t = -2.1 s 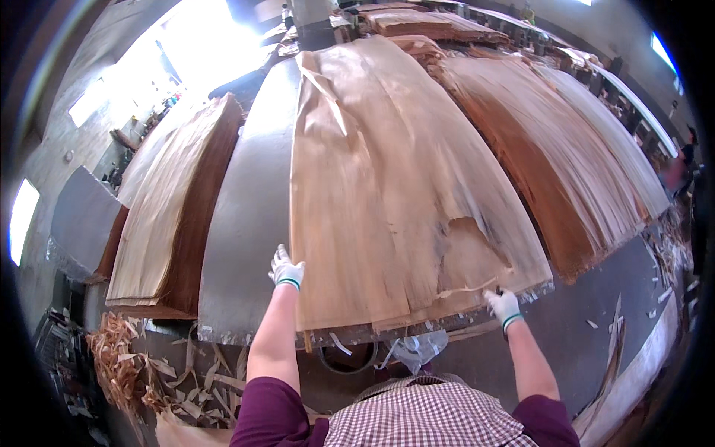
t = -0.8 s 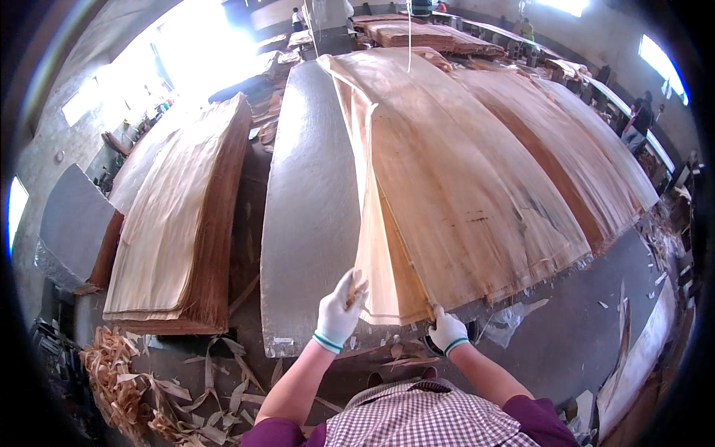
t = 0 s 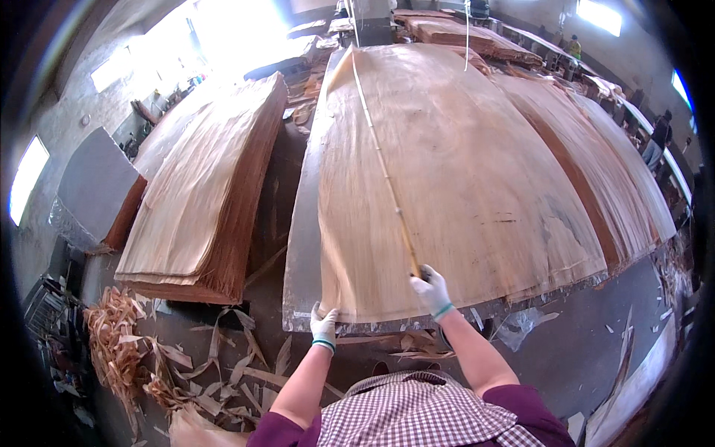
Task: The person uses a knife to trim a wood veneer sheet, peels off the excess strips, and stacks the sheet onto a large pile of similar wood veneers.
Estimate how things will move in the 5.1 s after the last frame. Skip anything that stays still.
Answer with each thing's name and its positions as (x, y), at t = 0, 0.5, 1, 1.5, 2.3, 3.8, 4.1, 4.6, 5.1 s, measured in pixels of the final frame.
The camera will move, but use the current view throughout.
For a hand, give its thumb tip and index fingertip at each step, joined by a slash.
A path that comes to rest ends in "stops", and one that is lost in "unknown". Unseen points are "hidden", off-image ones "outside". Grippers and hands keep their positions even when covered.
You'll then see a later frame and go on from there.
large pale veneer sheet: (441, 179) (437, 164) stops
long bamboo stick: (385, 173) (442, 202) (469, 162) stops
black utility knife: (425, 273) (350, 363) (291, 419) outside outside outside outside (252, 409) (246, 236)
narrow reddish veneer strip: hidden hidden hidden hidden hidden outside outside (251, 382) (229, 196)
left hand: (336, 310)/(320, 302) (315, 294)/(298, 273) (395, 378)/(402, 390) (346, 427)/(353, 435) (289, 387)/(297, 386) outside outside (236, 355)/(249, 357) (223, 176)/(227, 177)
right hand: (413, 278)/(412, 276) (476, 318)/(485, 311) outside outside/(254, 443) outside outside outside (247, 402)/(252, 400) (244, 231)/(255, 217)

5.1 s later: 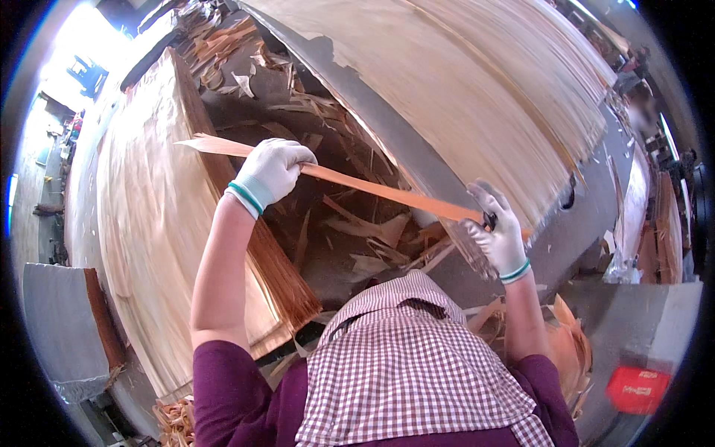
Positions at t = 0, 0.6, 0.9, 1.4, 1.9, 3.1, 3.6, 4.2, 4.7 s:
black utility knife: (489, 220) (416, 108) (414, 63) (389, 91) (383, 91) (400, 70) (407, 89) (398, 85) (387, 95)
narrow reddish veneer strip: (369, 188) (299, 59) (304, 22) (327, 26) (335, 29) (332, 30) (331, 39) (334, 36) (327, 30)
left hand: (301, 166)/(310, 163) (264, 81)/(264, 81) (294, 32)/(295, 34) (311, 46)/(319, 44) (327, 64)/(330, 51) (342, 54)/(345, 64) (340, 65)/(342, 70) (335, 66)/(333, 51) (336, 65)/(335, 51)
right hand: (468, 217)/(475, 189) (413, 112)/(413, 109) (412, 64)/(413, 61) (387, 93)/(389, 87) (384, 95)/(383, 89) (391, 74)/(394, 76) (401, 88)/(405, 93) (393, 87)/(401, 89) (380, 97)/(388, 102)

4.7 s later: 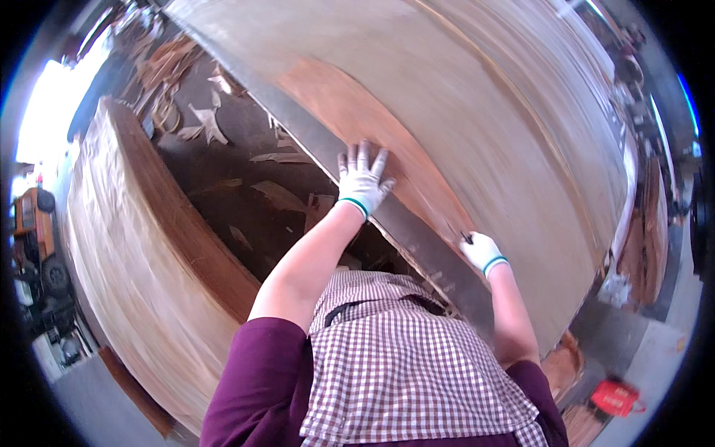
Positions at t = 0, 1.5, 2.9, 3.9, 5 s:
black utility knife: (466, 238) (468, 275) (595, 0) (533, 198) (407, 189)
white tape strip: hidden hidden outside (518, 144) (398, 175)
left hand: (391, 182)/(383, 149) (362, 158)/(357, 129) (367, 104)/(367, 98) (512, 13)/(516, 26) (383, 166)/(402, 155)
right hand: (460, 245)/(465, 243) (461, 277)/(476, 269) outside (511, 182)/(496, 172) (404, 191)/(407, 193)

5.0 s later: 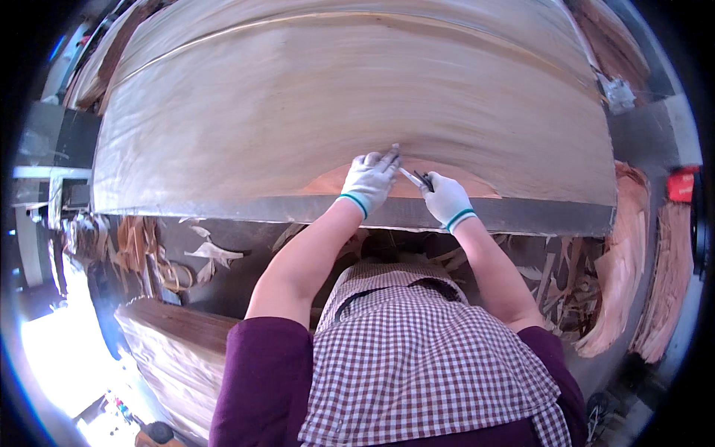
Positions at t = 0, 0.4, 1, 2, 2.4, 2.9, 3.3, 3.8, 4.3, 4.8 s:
long bamboo stick: (346, 16) (346, 16) (346, 16) (346, 16) (346, 16) (346, 16) (346, 16) (346, 16) (346, 16) (419, 36)
black utility knife: (425, 181) (426, 171) (418, 171) (482, 213) (525, 213) (540, 232) (601, 226) (593, 151) (574, 87) (543, 77)
white tape strip: (409, 177) (382, 177) (404, 164) (525, 212) (555, 208) (567, 216) (617, 213) (623, 180) hidden hidden
left hand: (391, 180)/(397, 158) (362, 182)/(354, 149) (339, 197)/(335, 167) (464, 201)/(479, 182) (479, 198)/(485, 172) (495, 183)/(491, 155) (489, 122)/(487, 101) (480, 118)/(477, 99) (495, 125)/(489, 105) (502, 127)/(494, 106)
right hand: (425, 186)/(427, 184) (413, 179)/(411, 182) (408, 178)/(411, 179) (477, 195)/(473, 204) (518, 217)/(512, 217) (531, 233)/(528, 229) (595, 223)/(593, 221) (601, 173)/(601, 187) (574, 88)/(573, 79) (549, 82)/(550, 79)

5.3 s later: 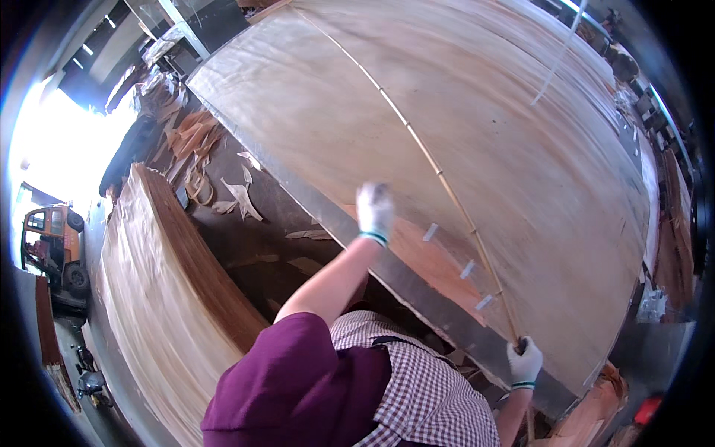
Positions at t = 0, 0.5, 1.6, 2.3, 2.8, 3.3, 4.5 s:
large pale veneer sheet: (458, 145) (436, 141) (465, 160) (411, 151) (457, 179) (491, 208) (608, 367)
long bamboo stick: (441, 177) (373, 186) (399, 222) (355, 140) (395, 217) (439, 269) (564, 216)
black utility knife: (521, 345) (467, 359) (439, 357) (455, 357) (438, 361) (439, 373) (576, 247)
left hand: (388, 194)/(388, 186) (304, 147)/(309, 156) (273, 202)/(288, 203) (373, 187)/(366, 162) (301, 240)/(293, 213) (404, 222)/(407, 196) (493, 251)/(494, 227)
right hand: (511, 345)/(519, 344) (457, 356)/(468, 360) (434, 353)/(442, 354) (441, 353)/(452, 358) (429, 357)/(438, 357) (433, 370)/(440, 370) (571, 245)/(569, 237)

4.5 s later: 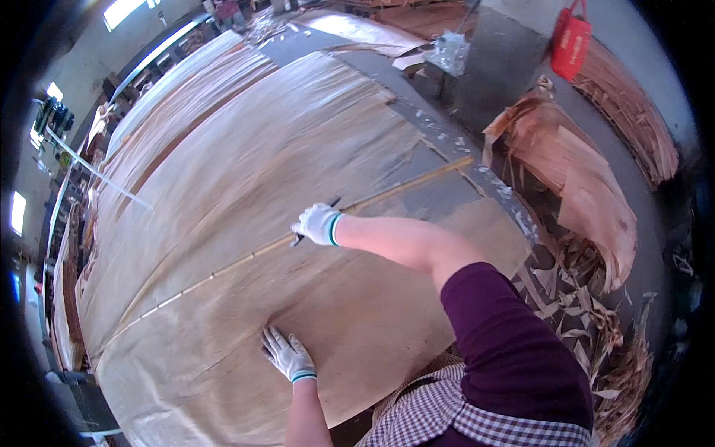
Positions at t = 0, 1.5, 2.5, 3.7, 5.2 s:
long bamboo stick: (268, 248) (497, 136) stops
black utility knife: (315, 221) (595, 270) (615, 265) (527, 96) (387, 145)
wide reddish veneer piece: hidden (622, 221) (604, 219) (536, 106) (417, 202)
left hand: (292, 337)/(269, 329) (543, 280)/(542, 276) (567, 274)/(559, 274) (544, 172)/(539, 168) (448, 264)/(444, 289)
right hand: (309, 232)/(302, 229) (596, 263)/(591, 263) (617, 255)/(616, 257) (535, 110)/(523, 110) (395, 150)/(389, 148)

